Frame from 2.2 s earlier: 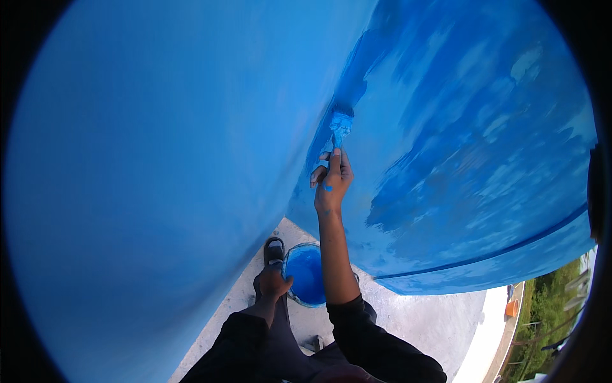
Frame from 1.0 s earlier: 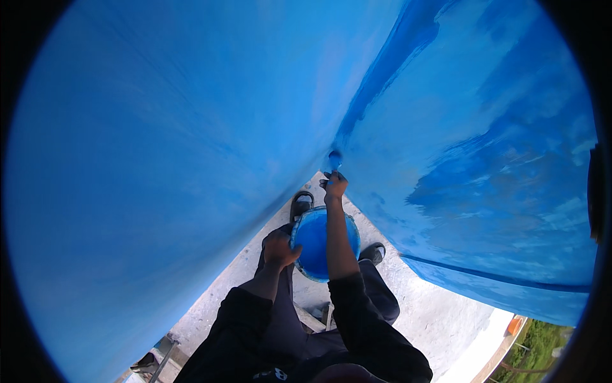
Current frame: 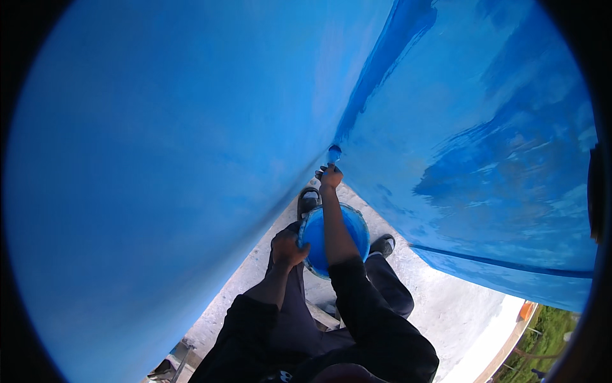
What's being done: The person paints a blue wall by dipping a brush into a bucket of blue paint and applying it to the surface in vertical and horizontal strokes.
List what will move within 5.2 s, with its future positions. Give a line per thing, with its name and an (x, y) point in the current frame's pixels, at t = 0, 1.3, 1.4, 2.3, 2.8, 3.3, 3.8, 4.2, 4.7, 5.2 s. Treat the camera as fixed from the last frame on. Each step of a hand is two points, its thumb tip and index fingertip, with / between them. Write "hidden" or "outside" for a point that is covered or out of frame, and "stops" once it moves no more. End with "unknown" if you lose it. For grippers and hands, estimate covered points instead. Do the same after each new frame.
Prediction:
blue paintbrush: (334, 155) (333, 160) (339, 161) (329, 235) (326, 230) (347, 225) (470, 25) (384, 133) (448, 45) (448, 9)
bucket of blue paint: (333, 240) (315, 243) (317, 243) (327, 239) stops
left hand: (308, 246)/(297, 238) (284, 250)/(280, 240) (285, 248)/(282, 239) (303, 246)/(292, 243) (303, 244)/(293, 243) (302, 240)/(289, 240) (303, 237)/(291, 234) stops
right hand: (333, 160)/(327, 162) (335, 168)/(331, 170) (340, 170)/(335, 170) (331, 245)/(332, 246) (329, 240)/(331, 243) (351, 243)/(345, 241) (467, 69)/(452, 56) (383, 148)/(373, 145) (444, 78)/(433, 67) (448, 39)/(433, 30)

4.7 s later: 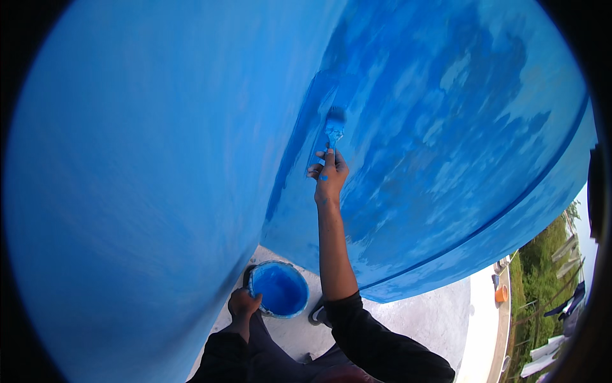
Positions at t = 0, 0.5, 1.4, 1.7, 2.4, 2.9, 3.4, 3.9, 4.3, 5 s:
blue paintbrush: (334, 130) (332, 110) (322, 123) (301, 170) (311, 209) (337, 146) (357, 122) (322, 178) (330, 180) (332, 181)
right hand: (332, 150)/(327, 145) (331, 128)/(325, 124) (319, 144)/(314, 140) (303, 179)/(297, 179) (313, 216)/(307, 215) (336, 166)/(330, 162) (362, 144)/(353, 140) (328, 189)/(320, 188) (334, 196)/(328, 193) (332, 200)/(327, 196)

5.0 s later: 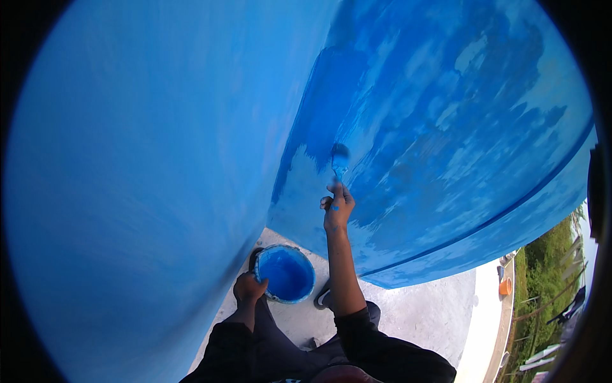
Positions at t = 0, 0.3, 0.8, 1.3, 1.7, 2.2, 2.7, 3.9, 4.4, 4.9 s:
blue paintbrush: (339, 164) (331, 195) (321, 224) (314, 245) (314, 265) (343, 273) (339, 299) (337, 312) (344, 309) (338, 307)
bucket of blue paint: (285, 274) (285, 273) (285, 273) (284, 273) (285, 274) (285, 273) (307, 291) (340, 323) (346, 324) (349, 323)
left hand: (267, 281)/(256, 279) (267, 279)/(256, 280) (267, 280)/(257, 281) (266, 280)/(255, 281) (265, 280)/(254, 281) (258, 273)/(247, 279) (273, 288)/(259, 295) (333, 312)/(323, 304) (339, 313)/(334, 300) (337, 312)/(334, 306)
right hand: (340, 183)/(335, 179) (331, 205)/(327, 203) (322, 235)/(317, 233) (317, 264)/(309, 261) (321, 281)/(312, 279) (350, 291)/(339, 288) (354, 314)/(343, 312) (333, 320)/(333, 319) (348, 317)/(346, 311) (348, 318)/(343, 310)

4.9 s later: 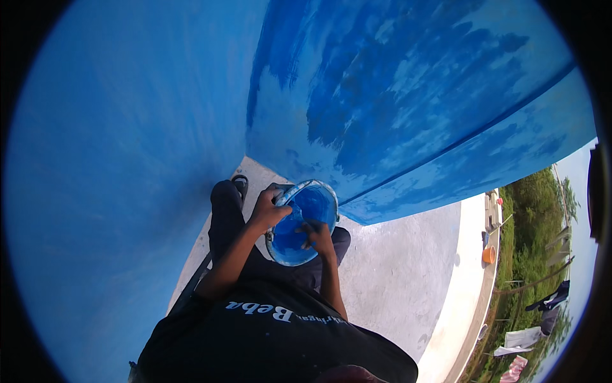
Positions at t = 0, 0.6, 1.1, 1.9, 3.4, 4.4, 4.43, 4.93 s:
blue paintbrush: (297, 214) (293, 211) (290, 206) (297, 185) (255, 157) (250, 152) (251, 153) (253, 136)
bucket of blue paint: (301, 222) (296, 217) (278, 208) (277, 185) (256, 192) stops
left hand: (290, 208)/(288, 204) (281, 203)/(281, 197) (257, 198)/(256, 196) (255, 178)/(254, 172) (248, 200)/(241, 199) (248, 203)/(243, 206) stops
right hand: (305, 224)/(303, 219) (300, 223)/(297, 221) (302, 218)/(296, 221) (307, 199)/(302, 200) (257, 165)/(253, 167) (250, 157)/(247, 159) (250, 156)/(247, 158) (251, 145)/(247, 146)

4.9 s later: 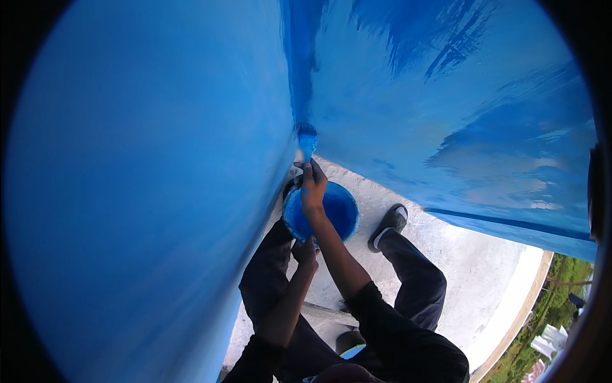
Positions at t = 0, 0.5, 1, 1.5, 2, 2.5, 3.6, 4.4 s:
blue paintbrush: (307, 143) (317, 96) (322, 52) (321, 115) (316, 134) (338, 80) (367, 273) (401, 287)
bucket of blue paint: (320, 213) (319, 208) (319, 206) (312, 203) (319, 206) (317, 206) (346, 235) (413, 319)
left hand: (312, 234)/(306, 232) (310, 226)/(302, 224) (312, 224)/(303, 223) (310, 222)/(303, 222) (309, 223)/(298, 221) (306, 223)/(299, 222) (317, 254)/(310, 243) (379, 335)/(377, 325)
right hand: (307, 164)/(299, 161) (315, 138)/(302, 128) (314, 114)/(291, 100) (329, 140)/(314, 136) (320, 150)/(311, 147) (336, 130)/(331, 113) (379, 285)/(374, 281) (412, 293)/(410, 296)

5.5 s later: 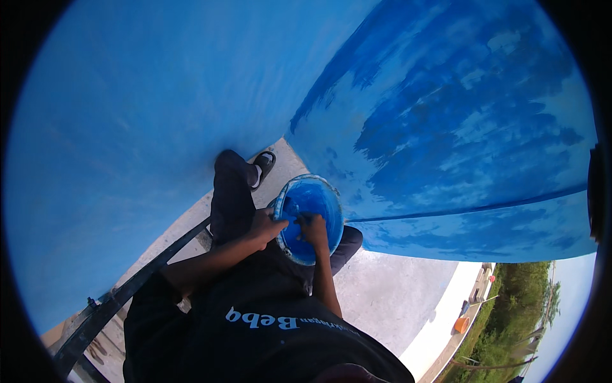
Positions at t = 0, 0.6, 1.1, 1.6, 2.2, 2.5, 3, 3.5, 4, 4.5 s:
blue paintbrush: (298, 213) (299, 201) (299, 194) (404, 74) (413, 56) (364, 94) (385, 76) (399, 43) (365, 83) (371, 82)
bucket of blue paint: (307, 219) (310, 209) (310, 202) (295, 173) (296, 179) (300, 184) (298, 188) (297, 190) (304, 196) (305, 193)
left hand: (287, 222)/(286, 221) (294, 215)/(290, 215) (286, 206)/(286, 205) (270, 187)/(270, 185) (271, 193)/(270, 193) (277, 198)/(276, 195) (275, 200)/(274, 199) (276, 203)/(274, 201) (282, 208)/(279, 205) (280, 206)/(277, 205)
right hand: (299, 217)/(299, 217) (303, 207)/(298, 211) (314, 205)/(310, 202) (401, 92)/(398, 88) (407, 71)/(400, 69) (365, 100)/(362, 100) (373, 82)/(374, 83) (384, 54)/(385, 52) (367, 84)/(363, 83) (367, 85)/(366, 86)

